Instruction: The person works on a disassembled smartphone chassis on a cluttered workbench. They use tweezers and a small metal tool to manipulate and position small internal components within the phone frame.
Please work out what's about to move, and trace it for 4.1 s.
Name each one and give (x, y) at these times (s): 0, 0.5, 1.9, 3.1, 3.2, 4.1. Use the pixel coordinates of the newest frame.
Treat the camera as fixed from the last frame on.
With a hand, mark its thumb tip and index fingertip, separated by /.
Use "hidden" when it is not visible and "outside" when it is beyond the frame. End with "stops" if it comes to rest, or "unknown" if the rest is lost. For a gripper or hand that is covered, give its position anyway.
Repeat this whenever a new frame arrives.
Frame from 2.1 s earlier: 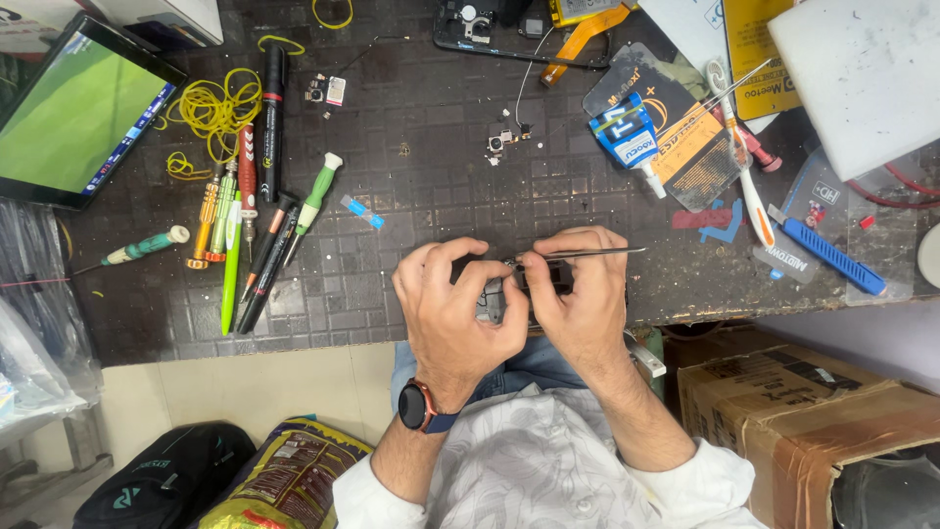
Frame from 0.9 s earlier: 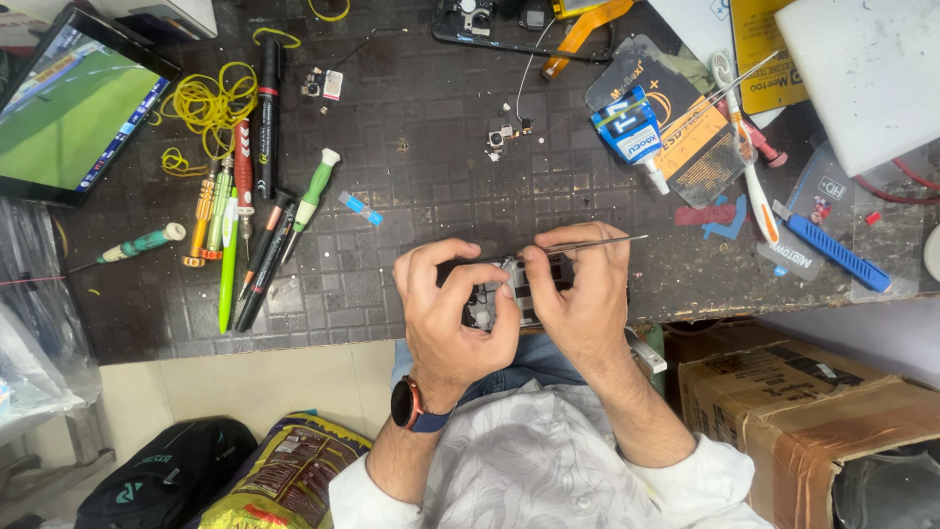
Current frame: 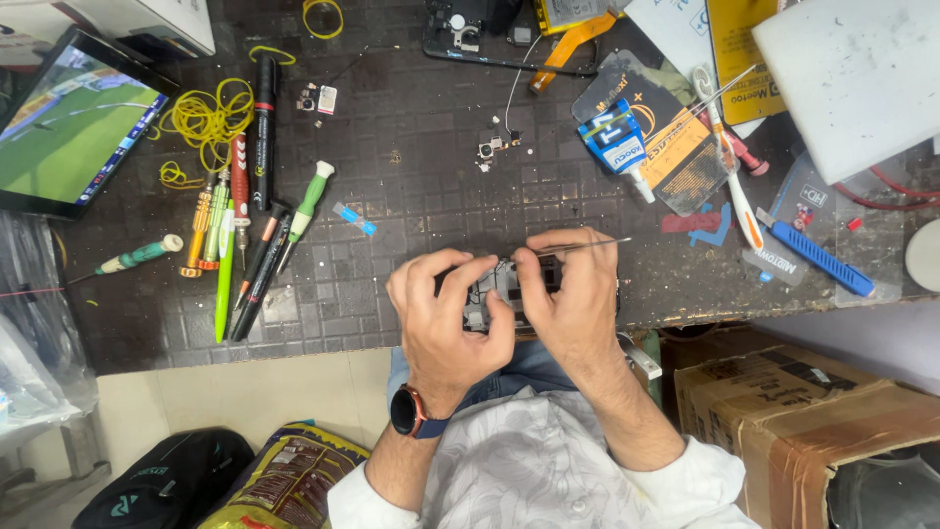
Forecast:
metal tweezers: (573, 247) (583, 234) (659, 222) (694, 223) (696, 223) (729, 232)
silver smartphone chassis: (520, 294) (520, 285) (533, 276) (537, 275) stops
left hand: (489, 294)/(488, 259) (489, 278)/(485, 248) (494, 281)/(507, 249) (498, 273)/(495, 248) (501, 271)/(494, 248) (503, 111)/(486, 122)
right hand: (523, 254)/(537, 245) (532, 243)/(544, 234) (610, 224)/(623, 216) (638, 219)/(649, 213) (642, 218)/(651, 213) (691, 221)/(695, 221)

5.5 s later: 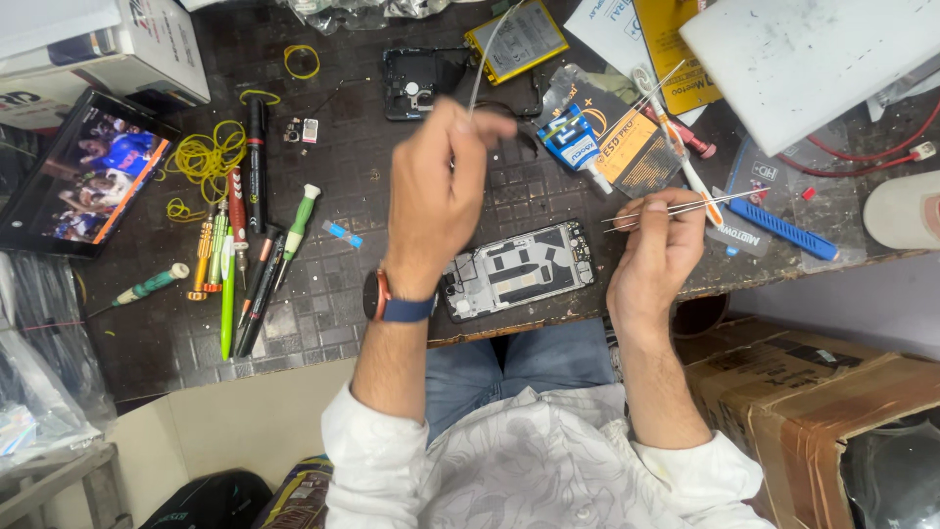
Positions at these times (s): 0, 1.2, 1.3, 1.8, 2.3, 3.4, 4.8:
metal tweezers: (684, 207) (700, 194) (704, 175) (709, 171) (715, 167) (661, 162) (623, 243)
thin white antenna cable: (483, 62) (563, 204) (570, 217) (572, 186) (569, 189) (529, 162) (538, 340)
orange flex cable: (511, 118) (496, 102) stops
left hand: (466, 122)/(481, 137) (547, 287)/(541, 274) (550, 231)/(544, 221) (555, 201)/(541, 195) (549, 204)/(539, 198) (512, 174)/(503, 171) (518, 352)/(510, 355)
right hand: (655, 200)/(654, 201) (705, 177)/(686, 190) (703, 177)/(682, 192) (693, 196)/(688, 217) (660, 196)/(662, 212) (625, 188)/(621, 188) (558, 326)/(555, 311)

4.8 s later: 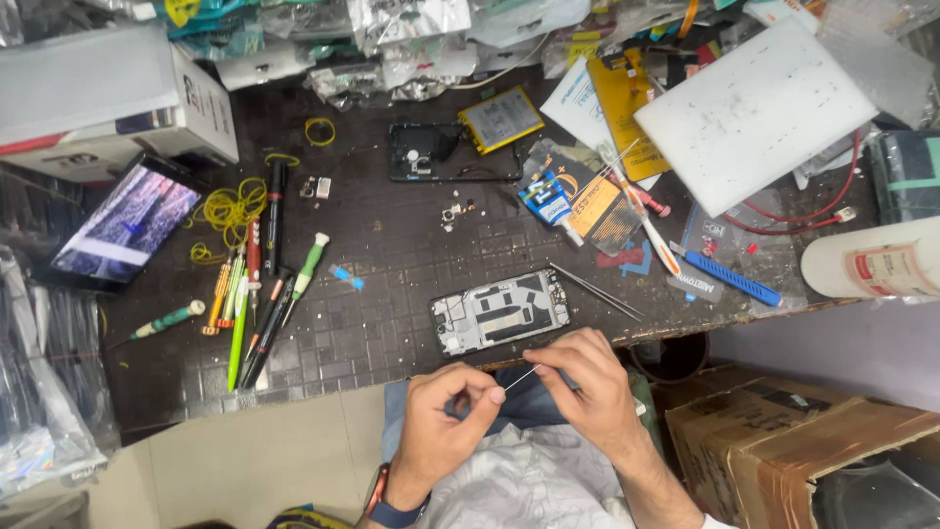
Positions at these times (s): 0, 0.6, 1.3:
thin white antenna cable: (519, 379) (548, 357) (507, 368)
left hand: (500, 391)/(493, 394) (533, 397)/(536, 368) (535, 373)/(535, 359)
right hand: (537, 367)/(534, 353) (547, 369)/(550, 341) (538, 384)/(541, 378)

